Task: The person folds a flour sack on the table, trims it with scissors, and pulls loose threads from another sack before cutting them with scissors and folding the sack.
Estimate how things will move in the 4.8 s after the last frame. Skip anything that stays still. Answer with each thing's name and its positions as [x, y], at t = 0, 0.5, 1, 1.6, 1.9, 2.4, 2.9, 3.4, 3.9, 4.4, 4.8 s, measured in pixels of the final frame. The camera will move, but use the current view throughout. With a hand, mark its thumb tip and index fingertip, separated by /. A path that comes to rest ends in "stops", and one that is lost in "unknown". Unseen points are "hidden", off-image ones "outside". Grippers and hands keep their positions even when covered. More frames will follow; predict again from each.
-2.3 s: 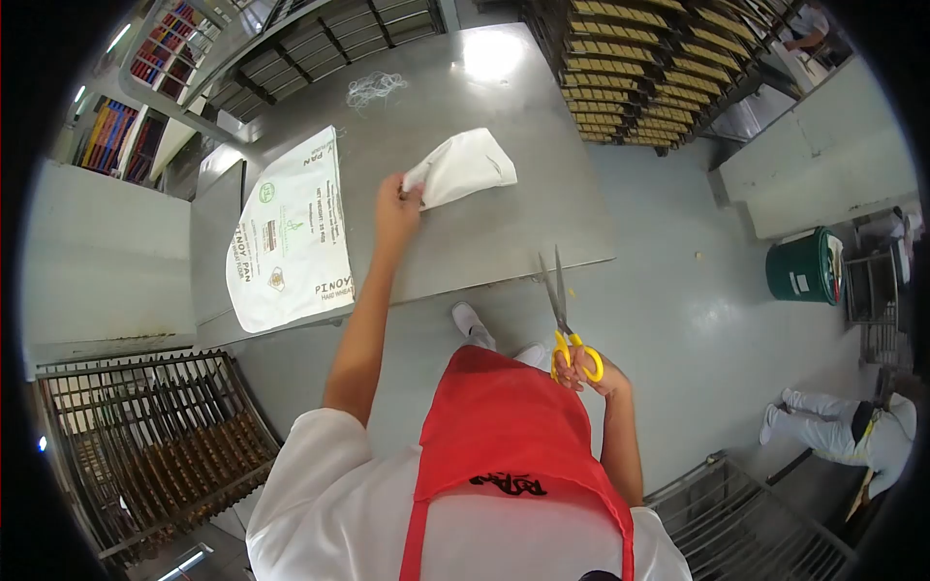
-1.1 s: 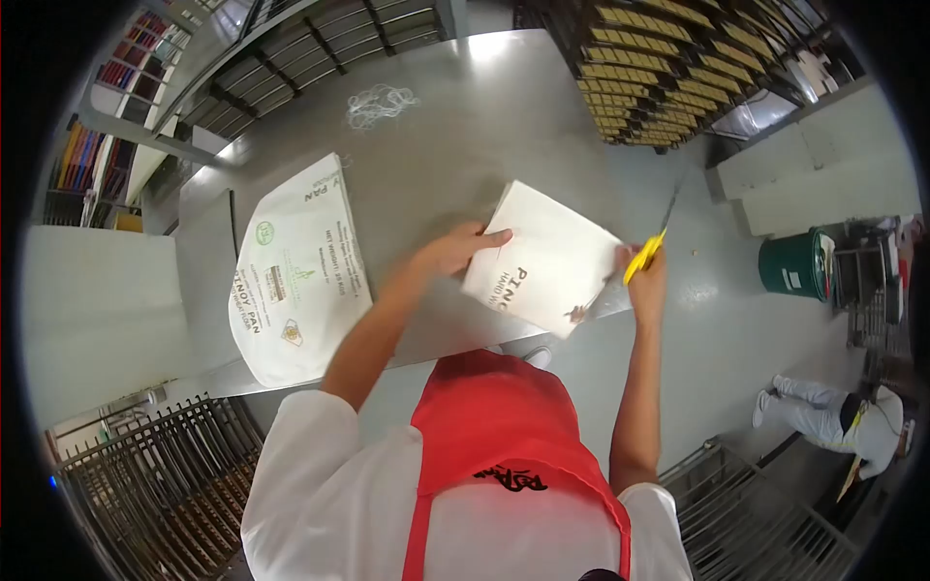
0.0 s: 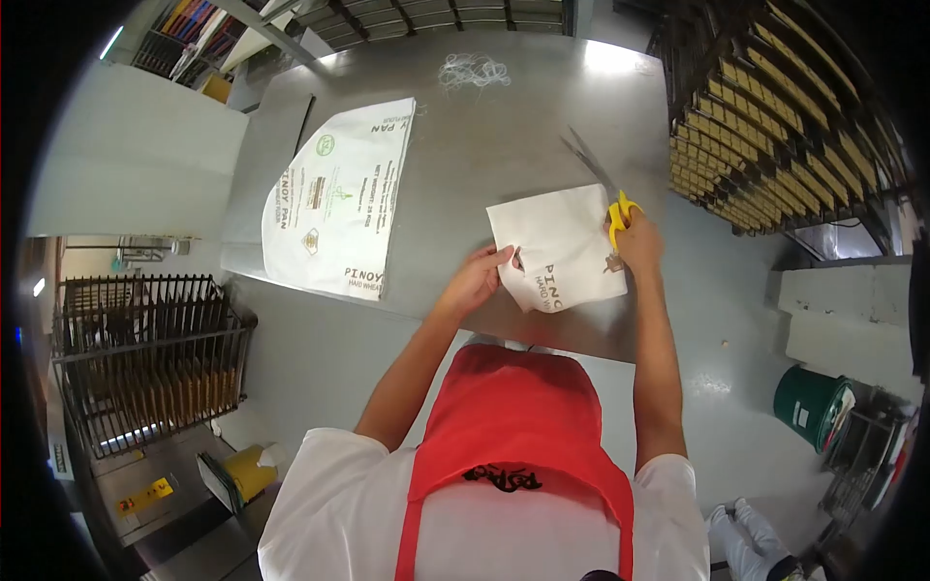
yellow-handled scissors: [612, 192] [584, 273] [542, 309] [509, 283] [499, 276] [490, 262] [486, 253] [477, 256] [471, 254] [465, 243] [464, 239]
small folded white flour sack piece: [558, 248] [551, 246] [548, 246] [542, 251] [531, 246] [528, 242] [526, 241] [520, 234] [514, 234] [508, 231] [505, 230]
left hand: [508, 244]/[516, 251] [506, 234]/[508, 240] [495, 237]/[496, 240] [491, 248]/[495, 251] [484, 240]/[487, 246] [484, 233]/[480, 246] [485, 234]/[485, 239] [476, 224]/[476, 228] [469, 226]/[470, 231] [465, 222]/[467, 229] [462, 220]/[461, 231]
right hand: [613, 226]/[624, 220] [585, 295]/[589, 307] [563, 322]/[553, 354] [520, 282]/[513, 327] [511, 275]/[506, 322] [501, 257]/[495, 308] [501, 246]/[484, 299] [488, 255]/[483, 303] [480, 251]/[480, 299] [479, 238]/[475, 284] [475, 242]/[474, 282]

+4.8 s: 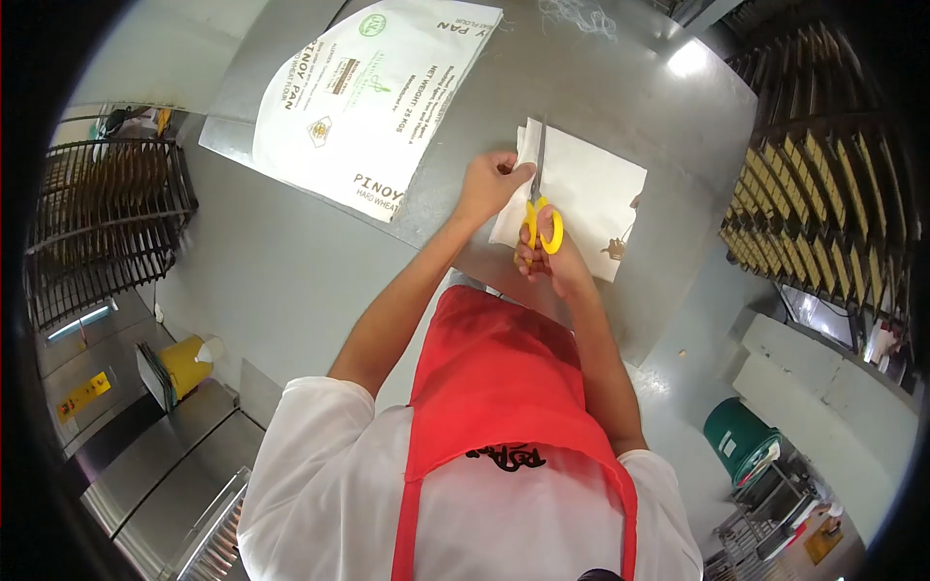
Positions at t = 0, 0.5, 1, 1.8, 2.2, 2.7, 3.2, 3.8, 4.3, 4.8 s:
yellow-handled scissors: [535, 193] [542, 195] [548, 191] [547, 181] [586, 222] [687, 332] [673, 292] [674, 291] [724, 251] [711, 244]
small folded white flour sack piece: [574, 198] [579, 196] [580, 197] [580, 194] [594, 183] [744, 93] [577, 171] [562, 179] [630, 231] [652, 287]
left hand: [531, 168]/[521, 178] [535, 161]/[527, 170] [536, 161]/[528, 170] [541, 158]/[528, 168] [574, 138]/[555, 139] [690, 57]/[693, 61] [554, 251]/[559, 243] [586, 197]/[610, 185] [663, 229]/[664, 210] [663, 239]/[642, 218]
right hand: [551, 203]/[526, 243] [556, 206]/[527, 241] [573, 197]/[532, 245] [562, 188]/[533, 228] [610, 250]/[576, 274] [714, 385]/[661, 370] [700, 333]/[651, 333] [664, 307]/[643, 313] [646, 270]/[674, 237] [676, 302]/[659, 262]

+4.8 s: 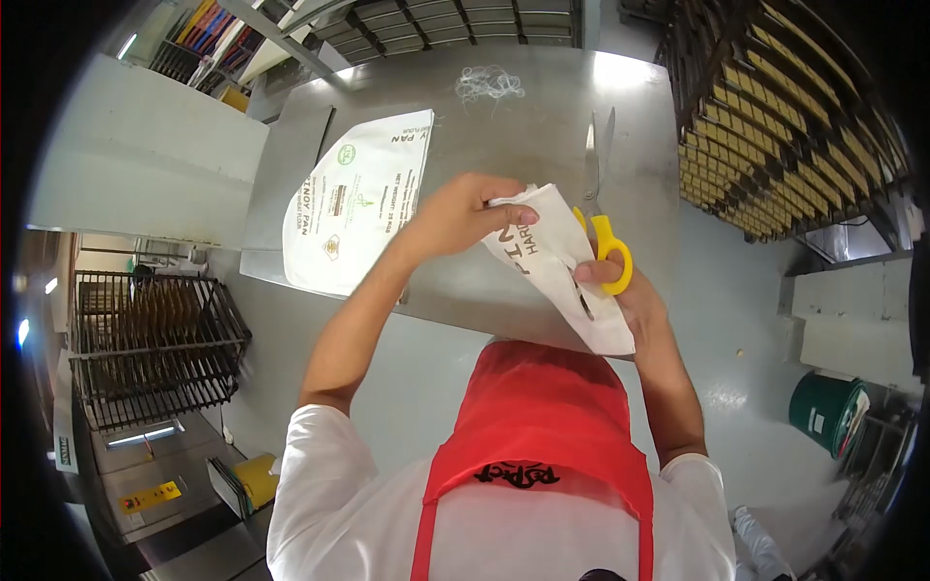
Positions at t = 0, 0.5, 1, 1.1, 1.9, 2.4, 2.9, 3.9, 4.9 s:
yellow-handled scissors: [593, 203] [629, 217] [638, 200] [641, 198] [639, 328] [623, 335] [602, 302] [592, 291] [600, 284]
small folded white flour sack piece: [558, 261] [551, 293] [547, 277] [546, 279] [526, 256] [536, 255] [554, 269] [551, 272] [566, 270]
left hand: [536, 219]/[527, 215] [524, 248]/[530, 240] [521, 210]/[544, 216] [531, 216]/[560, 226] [535, 228]/[541, 205] [547, 227]/[549, 204] [571, 255]/[568, 236] [574, 256]/[566, 247] [590, 256]/[579, 250]
right hand: [578, 262]/[564, 242] [602, 301]/[578, 257] [602, 279]/[581, 222] [606, 277]/[586, 217] [664, 431]/[634, 368] [645, 419]/[618, 379] [619, 357]/[590, 353] [601, 334]/[580, 345] [603, 329]/[591, 349]

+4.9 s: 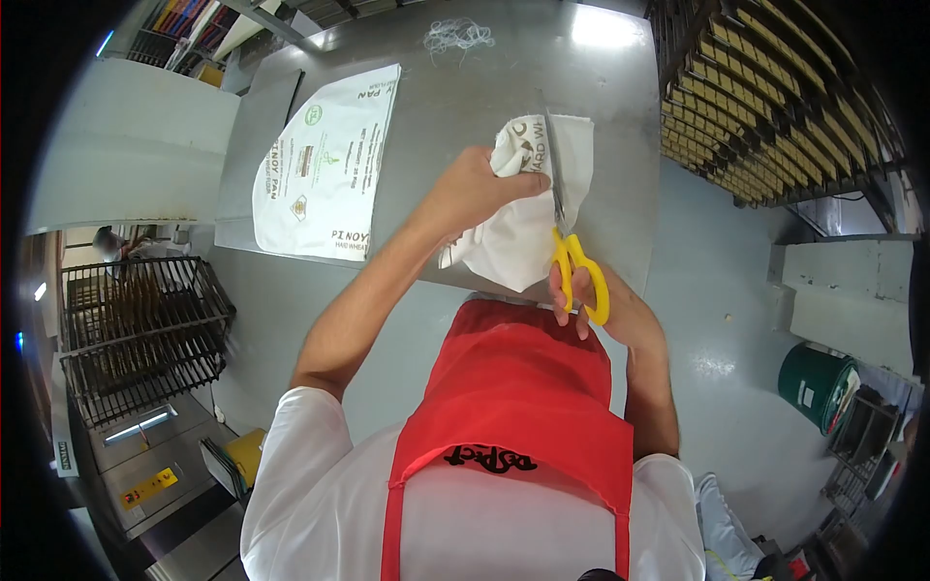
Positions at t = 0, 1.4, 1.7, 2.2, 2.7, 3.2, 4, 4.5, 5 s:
yellow-handled scissors: [561, 218] [556, 222] [555, 216] [556, 210] [553, 208] [558, 235] [579, 141] stops
small folded white flour sack piece: [523, 205] [510, 199] [514, 202] [515, 199] [513, 201] [492, 192] [458, 198] [495, 212] [496, 243]
left hand: [548, 188]/[539, 184] [531, 176]/[523, 174] [538, 182]/[527, 181] [537, 181]/[525, 175] [544, 182]/[535, 178] [508, 167]/[504, 162] [449, 185]/[460, 162] [482, 197]/[492, 166] [504, 245]/[524, 241]
right hand: [565, 268]/[554, 293] [565, 274]/[556, 294] [567, 261]/[561, 290] [558, 277]/[556, 279] [559, 278]/[555, 277] [573, 282]/[572, 287] [497, 182]/[483, 166] [520, 225]/[475, 199] [486, 169]/[412, 165]

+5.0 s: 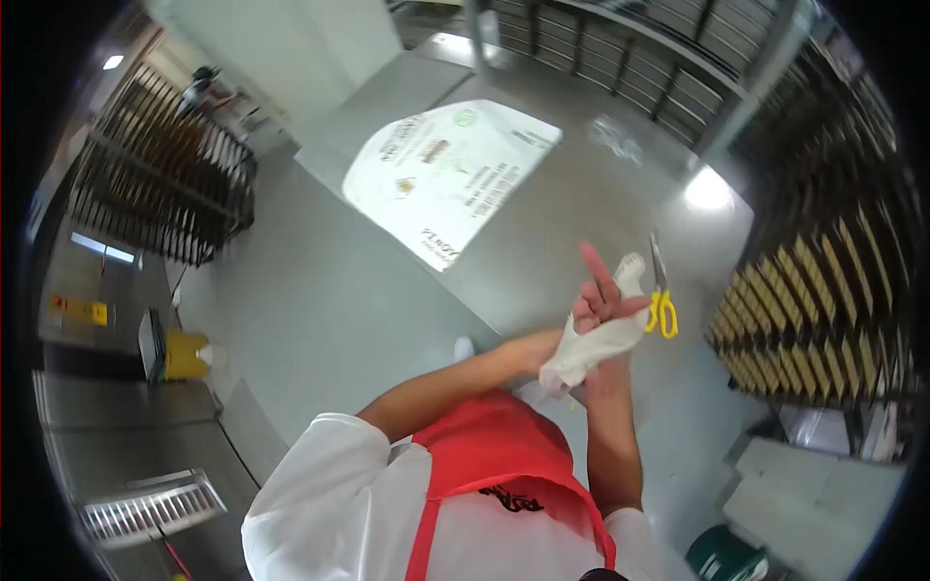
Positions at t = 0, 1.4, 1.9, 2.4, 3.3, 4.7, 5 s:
small folded white flour sack piece: [596, 337] [327, 342] [338, 359] [342, 397] [369, 414] [280, 325] [261, 344]
left hand: [587, 338]/[596, 342] [282, 307]/[302, 297] [334, 395]/[342, 376] [296, 372]/[288, 331] [351, 385]/[351, 374] [254, 312]/[254, 316] [286, 327]/[283, 317]
right hand: [649, 294]/[592, 251] [296, 333]/[300, 327] [328, 332]/[321, 327] [342, 379]/[344, 370] [385, 377]/[388, 366] [320, 475]/[319, 458] [402, 439]/[423, 409]

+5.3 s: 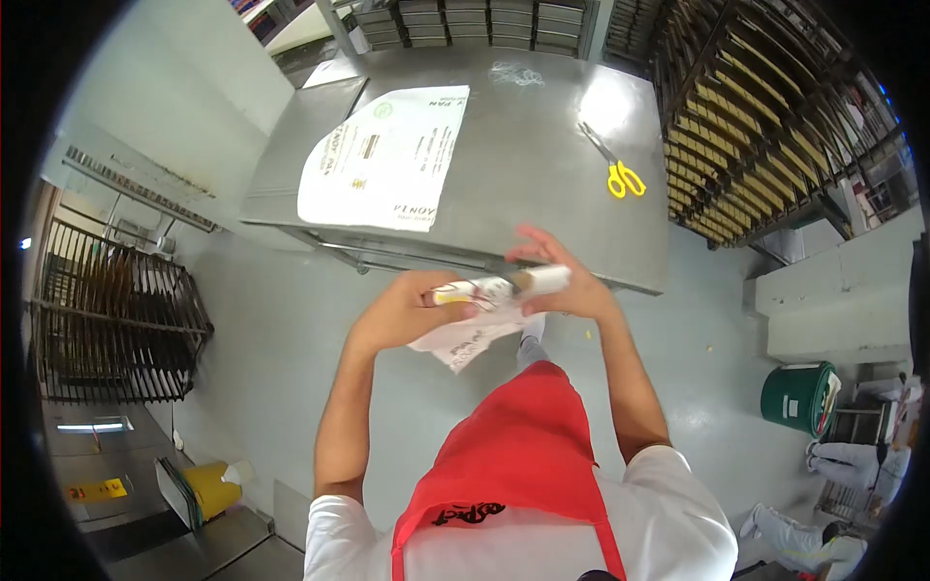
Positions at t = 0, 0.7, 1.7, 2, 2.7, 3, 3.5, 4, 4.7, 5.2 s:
small folded white flour sack piece: [484, 309] [613, 125] [609, 86] stops
large white printed flour sack: [387, 157] [387, 157] [391, 162] [397, 171] [442, 194] [467, 194] [467, 202] [477, 203] [470, 196] [470, 188]
left hand: [469, 309]/[470, 292] [528, 145]/[522, 151] [326, 190]/[317, 190] [319, 197]/[305, 195] [365, 196]/[385, 199] [369, 191]/[378, 196] [343, 239]/[333, 248] [401, 156]/[392, 157] [399, 120]/[393, 124] [443, 146]/[438, 132]
right hand: [525, 312]/[521, 232] [634, 98]/[636, 102] [507, 183]/[497, 194] [393, 244]/[386, 257] [504, 219]/[501, 220] [545, 215]/[539, 215] [560, 188]/[560, 193] [574, 164]/[579, 169] [473, 118]/[482, 110] [449, 112]/[457, 112]

